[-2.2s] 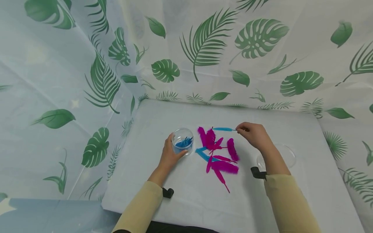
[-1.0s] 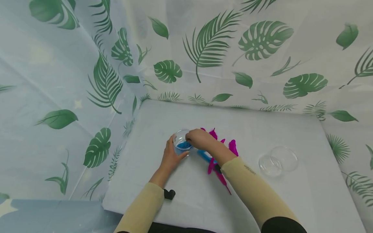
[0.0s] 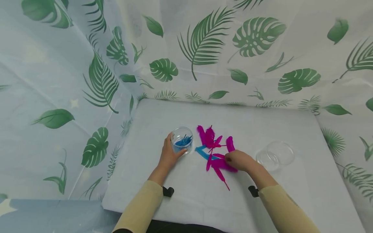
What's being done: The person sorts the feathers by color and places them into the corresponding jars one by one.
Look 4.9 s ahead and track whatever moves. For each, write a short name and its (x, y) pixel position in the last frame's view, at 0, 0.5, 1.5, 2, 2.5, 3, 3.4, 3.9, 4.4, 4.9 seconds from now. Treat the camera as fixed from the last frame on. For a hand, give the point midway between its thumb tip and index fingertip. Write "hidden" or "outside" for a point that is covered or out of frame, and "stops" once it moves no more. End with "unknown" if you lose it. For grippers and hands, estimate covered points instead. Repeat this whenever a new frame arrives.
blue feather: (209, 157) (212, 155) (222, 159) (215, 134) (187, 133) (182, 140) (182, 141) hidden hidden hidden
right hand: (231, 164) (235, 165) (240, 158) (235, 134) (205, 130) (192, 136) (192, 136) (219, 165) (220, 163) (224, 160)

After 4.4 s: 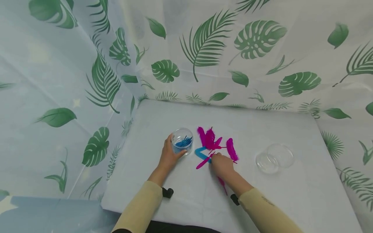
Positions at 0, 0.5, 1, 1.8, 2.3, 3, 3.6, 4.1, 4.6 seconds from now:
blue feather: (203, 156) (208, 156) (224, 153) (191, 130) (183, 141) (183, 142) hidden hidden hidden
right hand: (220, 164) (225, 162) (241, 148) (207, 125) (194, 135) (193, 136) (221, 139) (222, 142) (223, 146)

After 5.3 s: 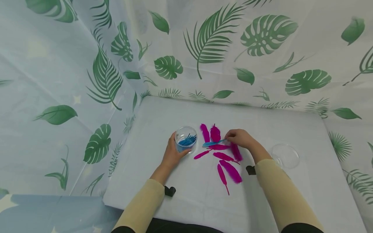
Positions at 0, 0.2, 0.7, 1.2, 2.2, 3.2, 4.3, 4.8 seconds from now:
blue feather: (211, 144) (220, 139) (205, 129) (188, 137) hidden hidden hidden hidden
right hand: (233, 138) (240, 133) (227, 121) (205, 128) (217, 130) (288, 157) (283, 157) (283, 157)

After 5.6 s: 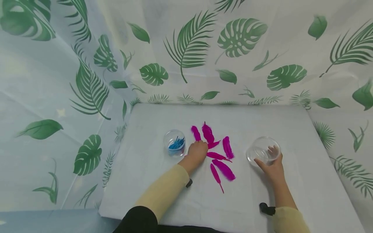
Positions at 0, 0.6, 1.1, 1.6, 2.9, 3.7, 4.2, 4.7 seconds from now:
clear plastic jar for magenta feathers: (263, 151) (264, 152) (269, 159) (264, 153) stops
small magenta feather: hidden (253, 124) (281, 150) (261, 153) stops
small magenta feather: (209, 147) (209, 147) (209, 147) (209, 147) (209, 147) (216, 150) (230, 134) (266, 140)
left hand: (211, 151) (261, 128) (287, 152) (265, 138) (207, 151) (214, 146) (226, 133) (262, 137)

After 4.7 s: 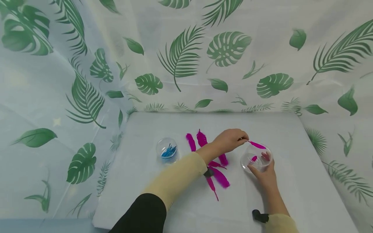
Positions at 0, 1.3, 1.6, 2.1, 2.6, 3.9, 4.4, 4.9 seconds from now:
small magenta feather: (257, 145) (256, 164) (256, 164) (256, 164) (256, 164) (256, 164) hidden hidden
slim magenta feather: hidden hidden hidden hidden hidden (265, 143) (262, 155) (255, 160)
left hand: (253, 142) (221, 143) (217, 149) (216, 151) (217, 149) (274, 145) (268, 155) (258, 141)

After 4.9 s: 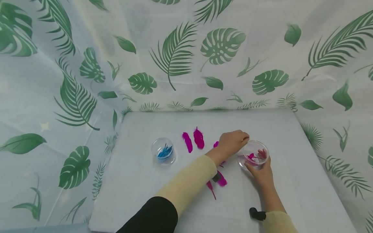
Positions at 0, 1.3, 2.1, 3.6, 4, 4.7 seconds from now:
broad magenta feather: (199, 138) (200, 134) (201, 128) (258, 152) (259, 155) (256, 155)
left hand: (254, 139) (205, 134) (208, 128) (268, 149) (264, 154) (222, 123)

